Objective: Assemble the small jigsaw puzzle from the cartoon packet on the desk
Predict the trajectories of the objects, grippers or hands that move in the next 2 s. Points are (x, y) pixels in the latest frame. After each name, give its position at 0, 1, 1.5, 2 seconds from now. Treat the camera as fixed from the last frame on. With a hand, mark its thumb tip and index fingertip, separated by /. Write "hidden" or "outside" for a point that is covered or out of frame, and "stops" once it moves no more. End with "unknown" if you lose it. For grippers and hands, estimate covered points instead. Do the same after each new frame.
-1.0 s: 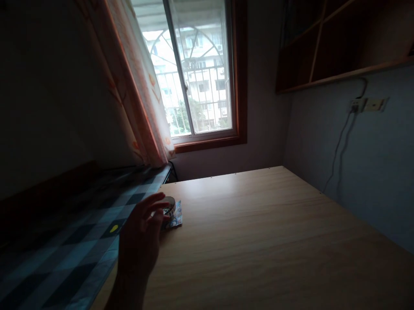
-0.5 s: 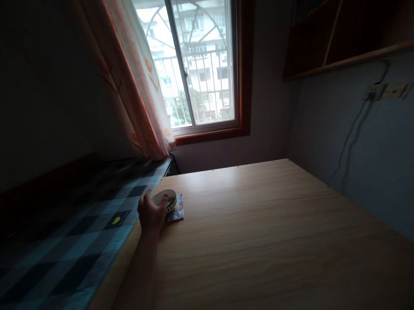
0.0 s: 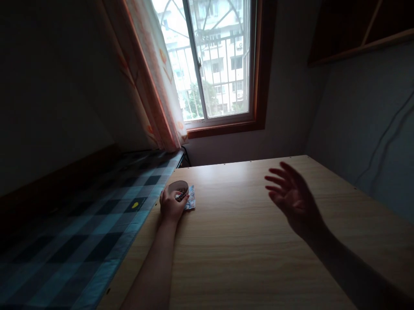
small round patterned bowl: (179, 191) (191, 188) (181, 191) (178, 185)
pile of jigsaw pieces: hidden (191, 193) (182, 197) (187, 201)
right hand: (274, 193)/(284, 165) (195, 195)/(191, 187) (198, 186)/(193, 188) (216, 180)/(212, 179)

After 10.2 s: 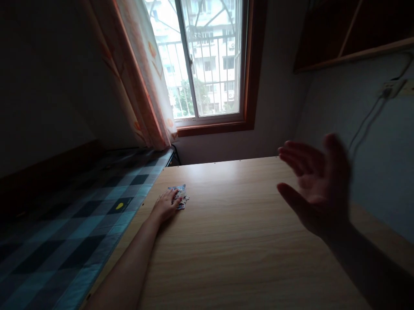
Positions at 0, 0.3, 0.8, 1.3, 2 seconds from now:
blue cartoon puzzle packet: (178, 196) (191, 198) (225, 209) (233, 222) (238, 237)
pile of jigsaw pieces: (181, 200) (195, 201) (228, 211) (232, 220) (238, 236)
left hand: (180, 198)/(178, 191) (195, 201)/(192, 191) (229, 210)/(224, 199) (217, 207)/(221, 205) (217, 215)/(223, 217)
right hand: (271, 182)/(297, 143) (246, 193)/(246, 177) (238, 211)/(233, 195) (239, 208)/(232, 202) (240, 216)/(243, 223)

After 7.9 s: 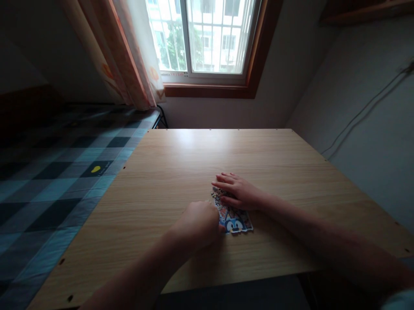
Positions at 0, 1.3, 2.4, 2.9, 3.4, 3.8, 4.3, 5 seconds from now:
blue cartoon puzzle packet: (233, 214) (233, 214) (238, 223) stops
pile of jigsaw pieces: (221, 198) (225, 171) (225, 171) (216, 173) (219, 178) (229, 180) (223, 182) (222, 182)
right hand: (221, 200)/(212, 185) (242, 222)/(229, 204) (237, 184)/(236, 166) (216, 172)/(214, 157) (222, 174)/(214, 160) (230, 158)/(224, 152) (226, 170)/(220, 172) (232, 156)/(224, 157)

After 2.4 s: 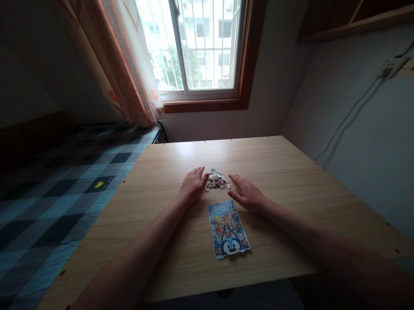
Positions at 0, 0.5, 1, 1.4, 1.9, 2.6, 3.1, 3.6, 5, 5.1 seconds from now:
pile of jigsaw pieces: (217, 181) (209, 183) (211, 188) (221, 189) (215, 192) stops
left hand: (208, 174)/(205, 168) (201, 169)/(201, 165) (204, 176)/(208, 173) (217, 193)/(216, 180) (207, 182)/(211, 184) (204, 178)/(204, 179) (191, 175)/(188, 171) (191, 175)/(186, 169) (193, 173)/(195, 167) (194, 174)/(196, 167)
right hand: (228, 192)/(228, 175) (210, 182)/(208, 168) (214, 184)/(207, 171) (222, 168)/(217, 162) (219, 179)/(213, 181) (224, 166)/(217, 168) (222, 170)/(217, 171) (224, 175)/(218, 175) (221, 176)/(216, 177) (220, 176)/(216, 176)

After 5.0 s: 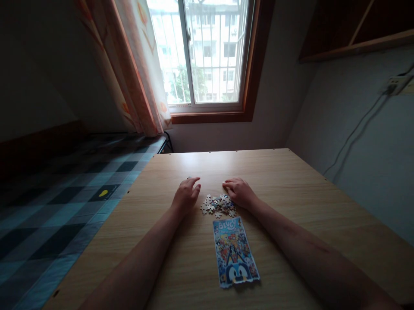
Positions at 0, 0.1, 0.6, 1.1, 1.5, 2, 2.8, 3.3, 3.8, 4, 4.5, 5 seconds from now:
single jigsaw piece: hidden hidden hidden (214, 186) (208, 184) (197, 181) (198, 183) (198, 182) (182, 179) (185, 180) (180, 177) (180, 173)
left hand: (199, 185)/(200, 179) (200, 185)/(202, 179) (206, 192)/(211, 189) (212, 194)/(216, 189) (210, 194)/(212, 187) (203, 192)/(200, 183) (200, 189)/(197, 188) (197, 184)/(199, 181) (180, 180)/(184, 177) (184, 181)/(186, 179) (183, 180)/(181, 179) (183, 179)/(180, 175)
right hand: (227, 188)/(222, 189) (226, 189)/(221, 189) (224, 192)/(216, 184) (220, 187)/(216, 180) (218, 188)/(213, 177) (220, 186)/(215, 184) (221, 187)/(215, 184) (222, 186)/(216, 183) (222, 186)/(217, 187) (222, 186)/(217, 188) stops

